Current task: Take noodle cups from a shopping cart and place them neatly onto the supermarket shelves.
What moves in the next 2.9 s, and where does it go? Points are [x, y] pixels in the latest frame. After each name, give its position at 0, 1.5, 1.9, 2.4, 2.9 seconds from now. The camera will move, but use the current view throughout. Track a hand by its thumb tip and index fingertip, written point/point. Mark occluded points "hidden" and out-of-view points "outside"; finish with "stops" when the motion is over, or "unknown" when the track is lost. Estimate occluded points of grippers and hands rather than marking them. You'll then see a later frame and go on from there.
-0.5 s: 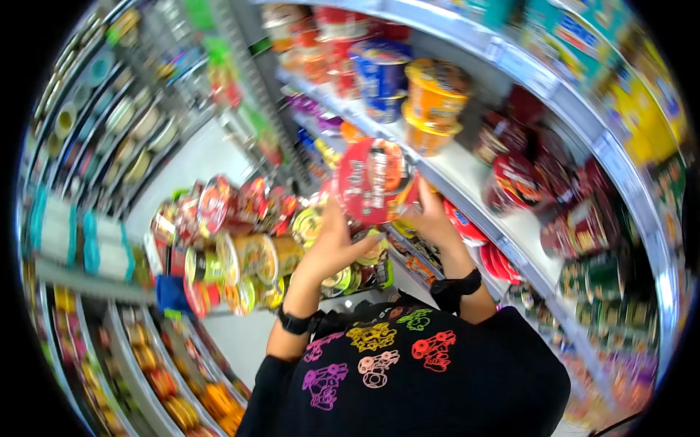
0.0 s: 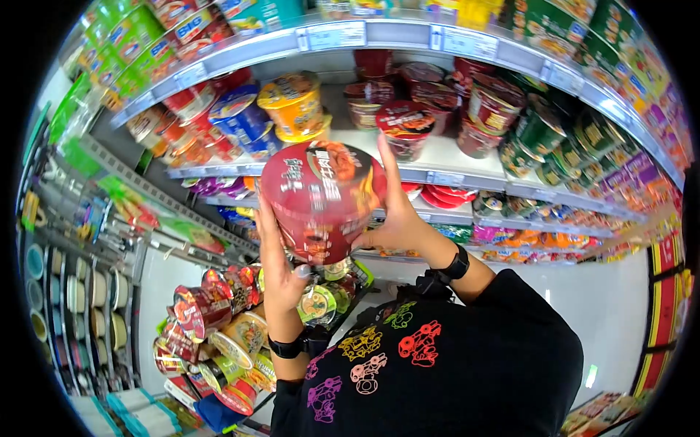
dark red noodle cup: [322, 200] [341, 247] [343, 243] [345, 238] [336, 241]
left hand: [311, 262]/[265, 192] [231, 193]/[247, 167] [233, 189]/[261, 166] [258, 173]/[291, 160] [267, 176]/[291, 162]
right hand: [347, 244]/[380, 138] [361, 254]/[328, 248] [356, 260]/[324, 245] [355, 259]/[325, 236] [349, 262]/[321, 232]

